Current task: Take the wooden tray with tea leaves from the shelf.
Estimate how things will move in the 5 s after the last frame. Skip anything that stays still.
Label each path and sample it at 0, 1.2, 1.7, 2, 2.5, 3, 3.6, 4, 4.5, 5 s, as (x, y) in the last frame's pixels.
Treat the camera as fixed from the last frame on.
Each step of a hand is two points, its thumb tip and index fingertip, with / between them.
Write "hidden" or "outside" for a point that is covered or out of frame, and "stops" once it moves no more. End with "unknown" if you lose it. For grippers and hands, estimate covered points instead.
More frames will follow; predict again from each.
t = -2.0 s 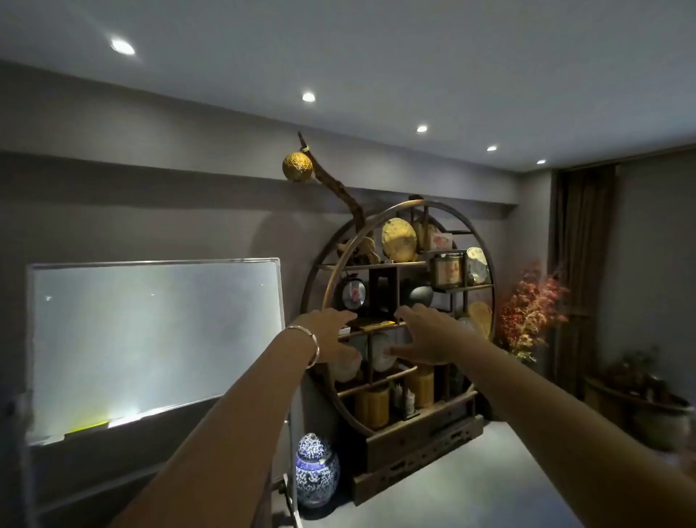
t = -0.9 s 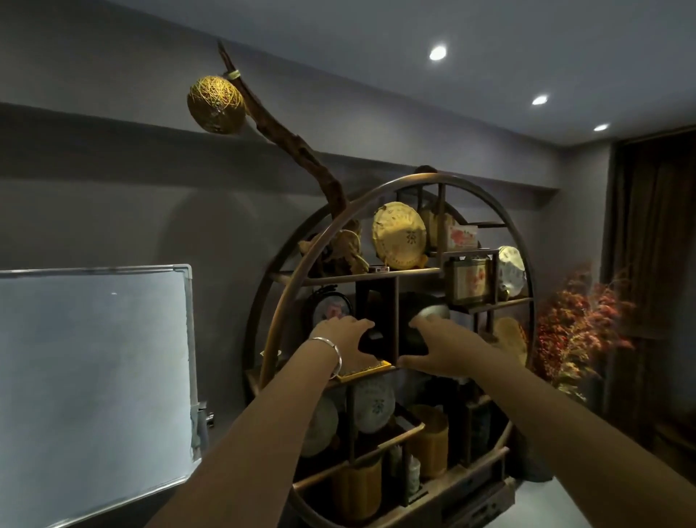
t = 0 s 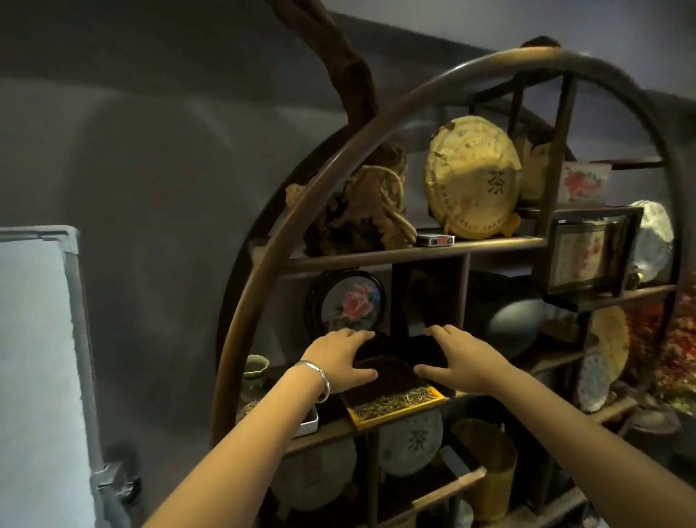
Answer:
square wooden tray: (386, 392) (385, 383) (389, 386) (398, 405) (399, 409) (396, 414) (396, 429) (418, 454) outside hidden
loose dried tea leaves: (389, 398) (385, 387) (389, 390) (396, 409) (398, 411) (396, 415) (396, 431) (417, 454) outside hidden
left hand: (377, 372)/(373, 328) (350, 426)/(362, 441) (354, 429)/(364, 441) (359, 458)/(369, 469) (348, 420)/(367, 431) (347, 417)/(361, 432) (347, 432)/(364, 449) (358, 448)/(374, 469) (510, 504)/outside outside
right hand: (412, 366)/(422, 325) (437, 402)/(434, 416) (439, 402)/(433, 413) (455, 427)/(451, 442) (456, 419)/(453, 440) (438, 391)/(428, 406) (440, 410)/(431, 427) (473, 442)/(461, 458) outside unknown

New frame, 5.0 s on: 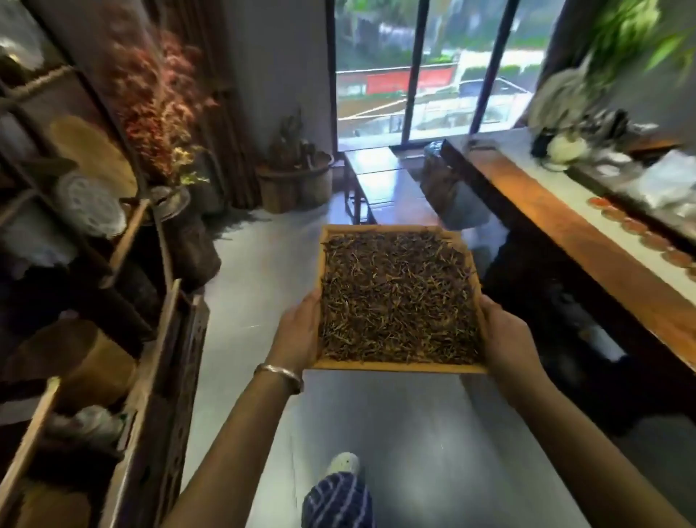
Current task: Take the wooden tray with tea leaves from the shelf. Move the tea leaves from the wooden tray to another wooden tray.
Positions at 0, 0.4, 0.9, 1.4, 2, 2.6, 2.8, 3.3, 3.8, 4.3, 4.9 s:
square wooden tray: (399, 296) (540, 285) (655, 314) outside outside outside outside outside outside outside outside
loose dried tea leaves: (399, 296) (540, 285) (655, 314) outside outside outside outside outside outside outside outside
left hand: (319, 288)/(340, 307) (484, 246)/(478, 253) (586, 264)/(585, 286) (683, 276)/(695, 291) outside outside outside outside outside outside outside
right hand: (479, 299)/(461, 314) (639, 326)/(593, 328) outside outside outside outside outside outside outside outside outside

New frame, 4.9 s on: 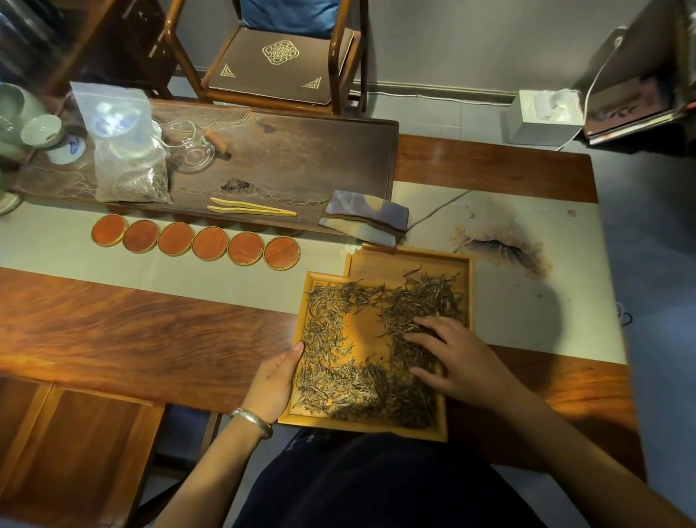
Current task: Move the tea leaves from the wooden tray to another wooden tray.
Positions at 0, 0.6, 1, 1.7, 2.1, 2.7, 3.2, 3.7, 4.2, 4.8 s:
loose dried tea leaves: (381, 367) (374, 370) (377, 369) (363, 378) (375, 376) (381, 370) (440, 300) (415, 375) (447, 292) (442, 283)
right hand: (413, 370)/(407, 335) (416, 327)/(410, 308) (430, 317)/(424, 297) (353, 331)/(346, 301) (394, 328)/(389, 310) (413, 314)/(406, 299) (358, 367)/(350, 346) (405, 317)/(396, 300) (362, 323)/(358, 304) (398, 325)/(392, 306)

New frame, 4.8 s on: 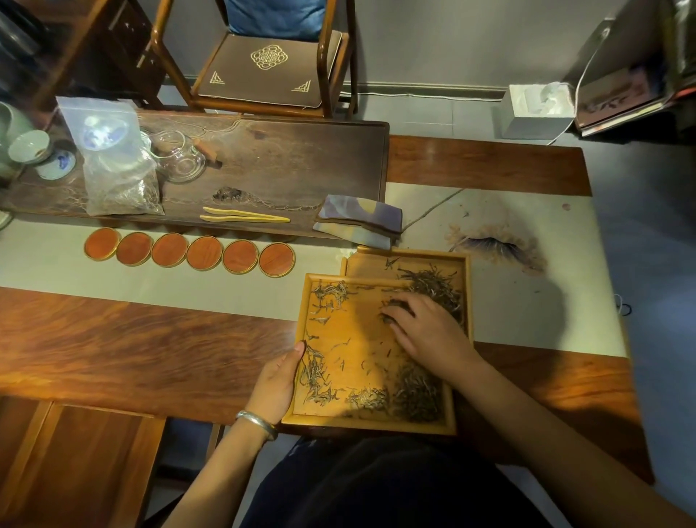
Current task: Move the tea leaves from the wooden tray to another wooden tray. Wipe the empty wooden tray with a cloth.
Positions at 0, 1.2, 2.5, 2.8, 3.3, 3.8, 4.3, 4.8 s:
square wooden tray: (369, 354) (365, 351) (365, 359) (363, 360) (357, 362) (361, 359) (360, 341) (368, 332)
loose dried tea leaves: (434, 290) (446, 308) (426, 277) (419, 277) (418, 288) stops
folded grey-purple cloth: (359, 220) (359, 220) (359, 220) (359, 220) (359, 220) (342, 219) (339, 219) (374, 194)
left hand: (303, 345)/(322, 355) (299, 343)/(317, 356) (296, 352)/(315, 362) (294, 353)/(313, 362) (288, 358)/(308, 366) (289, 349)/(309, 360) (289, 338)/(310, 346) (297, 327)/(320, 335)
right hand: (396, 328)/(389, 309) (407, 402)/(397, 356) (415, 309)/(421, 286) (426, 291)/(421, 283) (421, 306)/(418, 292) (353, 243)/(355, 217) (342, 239)/(334, 214) (369, 197)/(368, 189)

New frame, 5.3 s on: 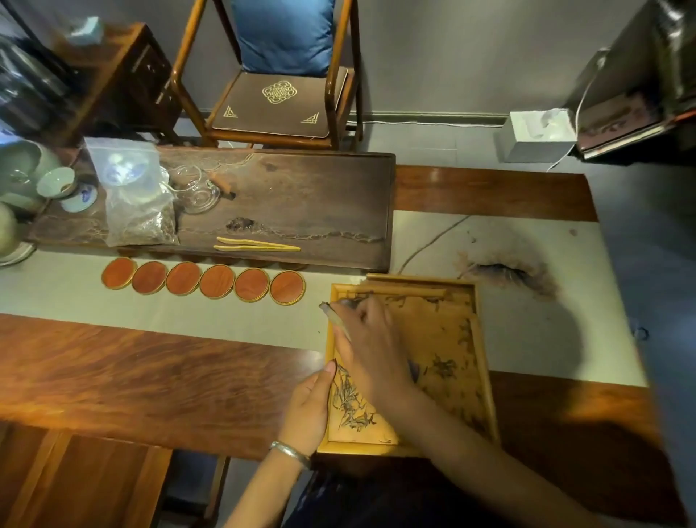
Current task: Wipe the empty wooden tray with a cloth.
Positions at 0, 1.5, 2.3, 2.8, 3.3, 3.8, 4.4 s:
square wooden tray: (406, 368) (392, 379) (391, 374) (395, 368) (386, 362) stops
loose dried tea leaves: hidden (456, 315) (446, 316) (446, 317) (444, 315) (440, 335) (440, 339)
folded grey-purple cloth: (350, 324) (398, 320) (380, 368) (386, 368) (394, 364) (392, 407) (395, 403)
left hand: (332, 364)/(351, 384) (326, 378)/(347, 388) (321, 372)/(343, 382) (322, 363)/(343, 371) (316, 361)/(338, 377) (318, 361)/(336, 389) (315, 362)/(331, 390)
right hand: (341, 330)/(333, 303) (395, 319)/(397, 305) (348, 371)/(333, 358) (350, 390)/(332, 380) (367, 392)/(343, 381) (350, 436)/(333, 426) (352, 435)/(337, 408)

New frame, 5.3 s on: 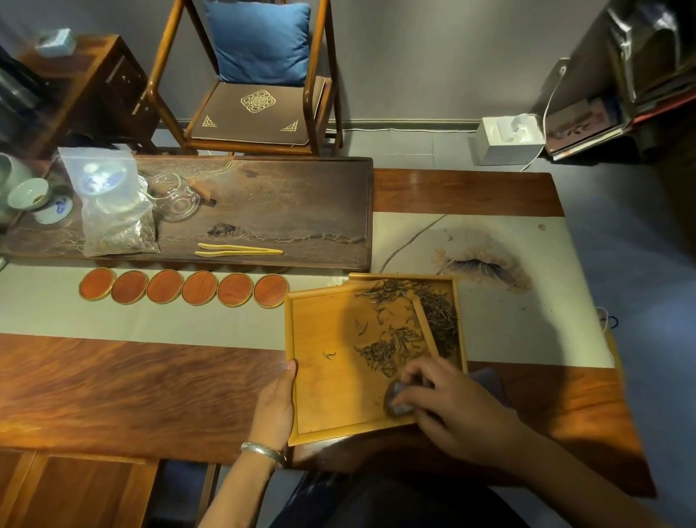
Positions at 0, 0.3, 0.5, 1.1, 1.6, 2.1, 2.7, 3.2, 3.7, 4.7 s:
square wooden tray: (361, 360) (362, 362) (365, 371) (362, 372) (363, 372) (363, 373) (352, 368) (357, 369) (337, 368) (350, 381)
folded grey-purple cloth: (419, 395) (427, 391) (422, 365) (391, 426) (392, 358) (335, 359) (365, 396) (414, 367) (414, 402) (389, 359)
left hand: (292, 361)/(312, 377) (293, 365)/(313, 378) (295, 369)/(315, 378) (293, 372)/(313, 390) (295, 372)/(315, 382) (296, 372)/(315, 388) (285, 367)/(305, 381) (288, 367)/(306, 385) (271, 370)/(288, 386) (282, 381)/(300, 394)
right hand: (411, 409)/(393, 403) (425, 399)/(406, 392) (416, 372)/(399, 363) (386, 444)/(361, 429) (390, 366)/(379, 352) (336, 372)/(328, 352) (367, 404)/(360, 392) (413, 367)/(407, 356) (413, 400)/(412, 396) (390, 362)/(386, 349)

